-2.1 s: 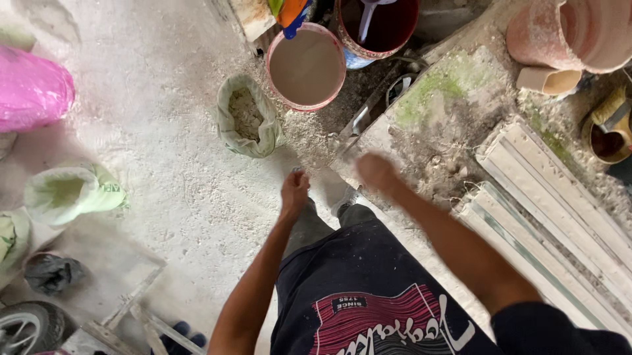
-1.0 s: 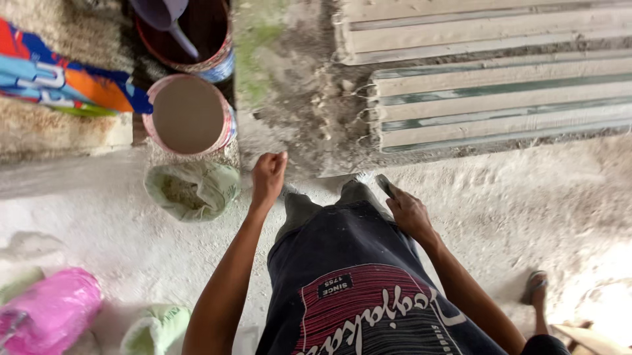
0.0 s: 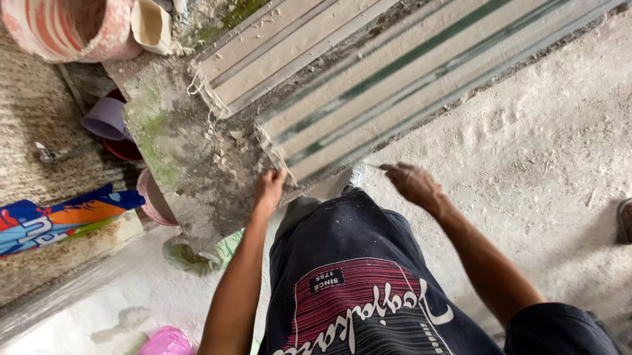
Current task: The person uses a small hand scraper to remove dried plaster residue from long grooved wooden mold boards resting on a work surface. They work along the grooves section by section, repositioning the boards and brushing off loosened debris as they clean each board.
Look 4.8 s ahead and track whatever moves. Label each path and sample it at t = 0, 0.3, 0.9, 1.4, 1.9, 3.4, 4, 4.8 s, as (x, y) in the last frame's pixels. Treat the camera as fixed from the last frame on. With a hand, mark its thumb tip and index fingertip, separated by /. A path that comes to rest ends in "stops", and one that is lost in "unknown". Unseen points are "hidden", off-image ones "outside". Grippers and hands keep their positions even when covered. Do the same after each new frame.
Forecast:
small hand scraper: (383, 168) (378, 157) (334, 195) (334, 201) (323, 192) (304, 174) (301, 182) (300, 178)
long green-striped grooved mold board: (430, 74) (416, 76) (351, 104) stops
left hand: (287, 164)/(285, 171) (296, 178)/(292, 181) (298, 188)/(298, 184) (292, 179)/(292, 182) (311, 183)/(300, 194) (283, 178)/(279, 171) (316, 149)/(320, 143) (320, 146)/(330, 135)
right hand: (389, 172)/(382, 167) (388, 161)/(379, 159) (337, 213)/(335, 194) (333, 218)/(333, 201) (335, 203)/(322, 190) (307, 194)/(308, 176) (299, 196)/(299, 176) (295, 195)/(300, 176)

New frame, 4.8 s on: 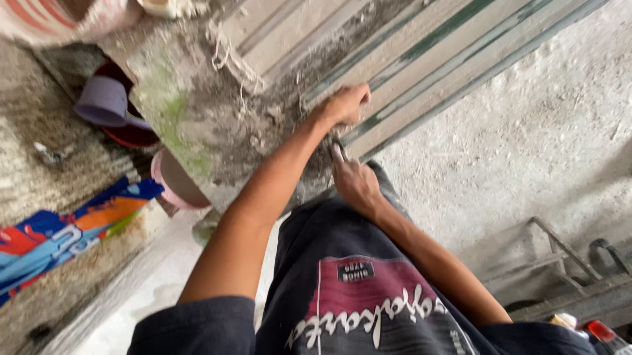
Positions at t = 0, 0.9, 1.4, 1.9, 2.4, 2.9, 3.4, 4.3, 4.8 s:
small hand scraper: (338, 149) (330, 138) (336, 142) (381, 132) (341, 126) (343, 135) (325, 120) (332, 132) (364, 142)
left hand: (358, 112)/(369, 97) (356, 110)/(370, 101) (339, 110)/(351, 109) (335, 145)/(325, 148) (305, 126)/(298, 117) (325, 114)/(319, 128) (345, 85)/(333, 100) (329, 88)/(325, 86) (317, 104)/(313, 118)
right hand: (335, 168)/(337, 147) (337, 164)/(333, 141) (342, 167)/(340, 146) (378, 145)/(379, 128) (341, 134)/(342, 121) (336, 139)/(335, 121) (328, 141)/(325, 120) (320, 133)/(320, 112) (367, 155)/(366, 145)

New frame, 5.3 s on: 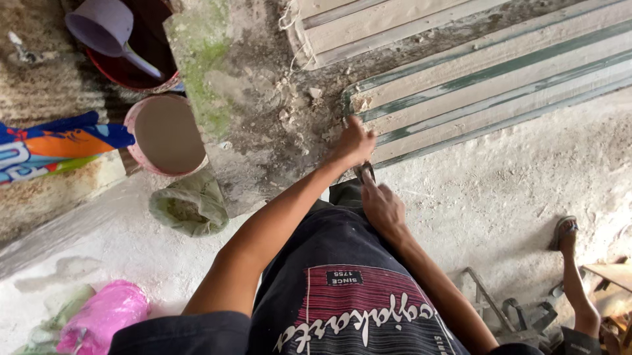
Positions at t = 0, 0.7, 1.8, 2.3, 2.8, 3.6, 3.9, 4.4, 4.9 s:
small hand scraper: (365, 174) (362, 157) (337, 125) (333, 150) (322, 168) (292, 101) (348, 151) (347, 170) (346, 164)
left hand: (375, 127)/(356, 121) (426, 145)/(385, 126) (436, 136)/(390, 125) (437, 129)/(390, 123) (429, 160)/(404, 145) (437, 150)/(425, 124) (386, 150)/(380, 131) (280, 166)/(272, 156) (266, 169)/(260, 161)
right hand: (364, 188)/(363, 173) (344, 155)/(347, 146) (330, 140)/(334, 125) (328, 166)/(330, 153) (316, 175)/(314, 158) (297, 125)/(292, 105) (350, 156)/(349, 135) (345, 173)/(338, 148) (347, 167)/(332, 152)

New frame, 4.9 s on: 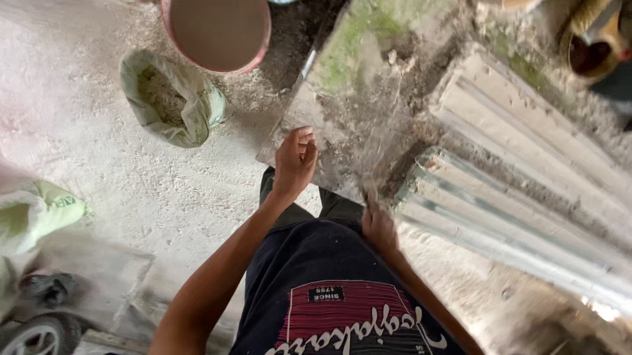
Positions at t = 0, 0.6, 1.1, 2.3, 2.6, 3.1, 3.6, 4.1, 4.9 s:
small hand scraper: (369, 192) (375, 203) (379, 195) (297, 92) (319, 75) (284, 108) (293, 80) (312, 158) (372, 215)
left hand: (313, 143)/(309, 131) (283, 132)/(279, 122) (263, 131)/(262, 126) (237, 154)/(232, 149) (243, 150)/(239, 144) (241, 148)/(237, 142) (232, 163)/(228, 158) (247, 136)/(244, 129) (372, 182)/(363, 155)
right hand: (366, 194)/(367, 175) (376, 213)/(370, 195) (376, 199)/(376, 178) (308, 107)/(306, 96) (332, 95)/(331, 72) (311, 110)/(303, 110) (300, 80)/(306, 73) (327, 175)/(329, 167) (372, 234)/(375, 222)

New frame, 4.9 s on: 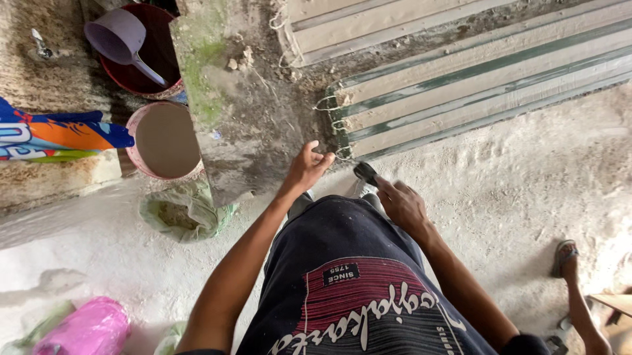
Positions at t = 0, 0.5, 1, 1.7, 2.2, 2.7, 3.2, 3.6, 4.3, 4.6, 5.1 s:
small hand scraper: (367, 175) (345, 160) (345, 164) (342, 161) (370, 134) (320, 79) (331, 91) (328, 92) (310, 87) (310, 86) (330, 86)
left hand: (333, 151)/(315, 138) (348, 130)/(334, 135) (351, 126)/(336, 133) (340, 131)/(328, 134) (302, 153)/(297, 164) (295, 60)/(281, 50) (321, 50)/(309, 61) (324, 51)/(309, 59) (322, 49)/(308, 62) (322, 51)/(312, 60) (326, 48)/(314, 59)
right hand: (380, 190)/(377, 178) (363, 183)/(354, 163) (356, 186)/(347, 164) (362, 182)/(350, 163) (387, 151)/(383, 142) (332, 89)/(324, 68) (342, 101)/(327, 83) (336, 108)/(318, 83) (328, 105)/(315, 85) (326, 103)/(316, 88) (350, 99)/(333, 82)

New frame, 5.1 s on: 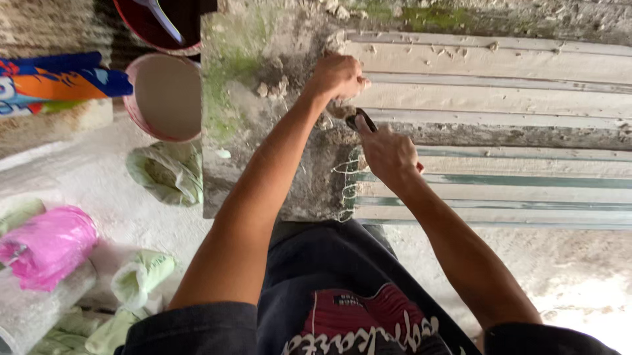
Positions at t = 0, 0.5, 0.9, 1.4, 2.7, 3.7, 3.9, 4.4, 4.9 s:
small hand scraper: (359, 121) (361, 127) (344, 128) (340, 114) (344, 107) (339, 104) (339, 90) (327, 113) (338, 68)
left hand: (371, 84)/(354, 86) (369, 87)/(350, 89) (371, 87)/(351, 92) (366, 88)/(351, 90) (340, 130)/(337, 138) (319, 74)/(307, 71) (337, 62)/(319, 70) (369, 36)/(350, 40) (362, 45)/(351, 36)
right hand: (374, 144)/(364, 118) (369, 144)/(351, 116) (345, 146)/(338, 115) (338, 129)/(343, 113) (343, 118)/(346, 105) (338, 101)/(339, 81) (332, 110)/(334, 93) (323, 107)/(329, 78) (323, 78)/(332, 58)

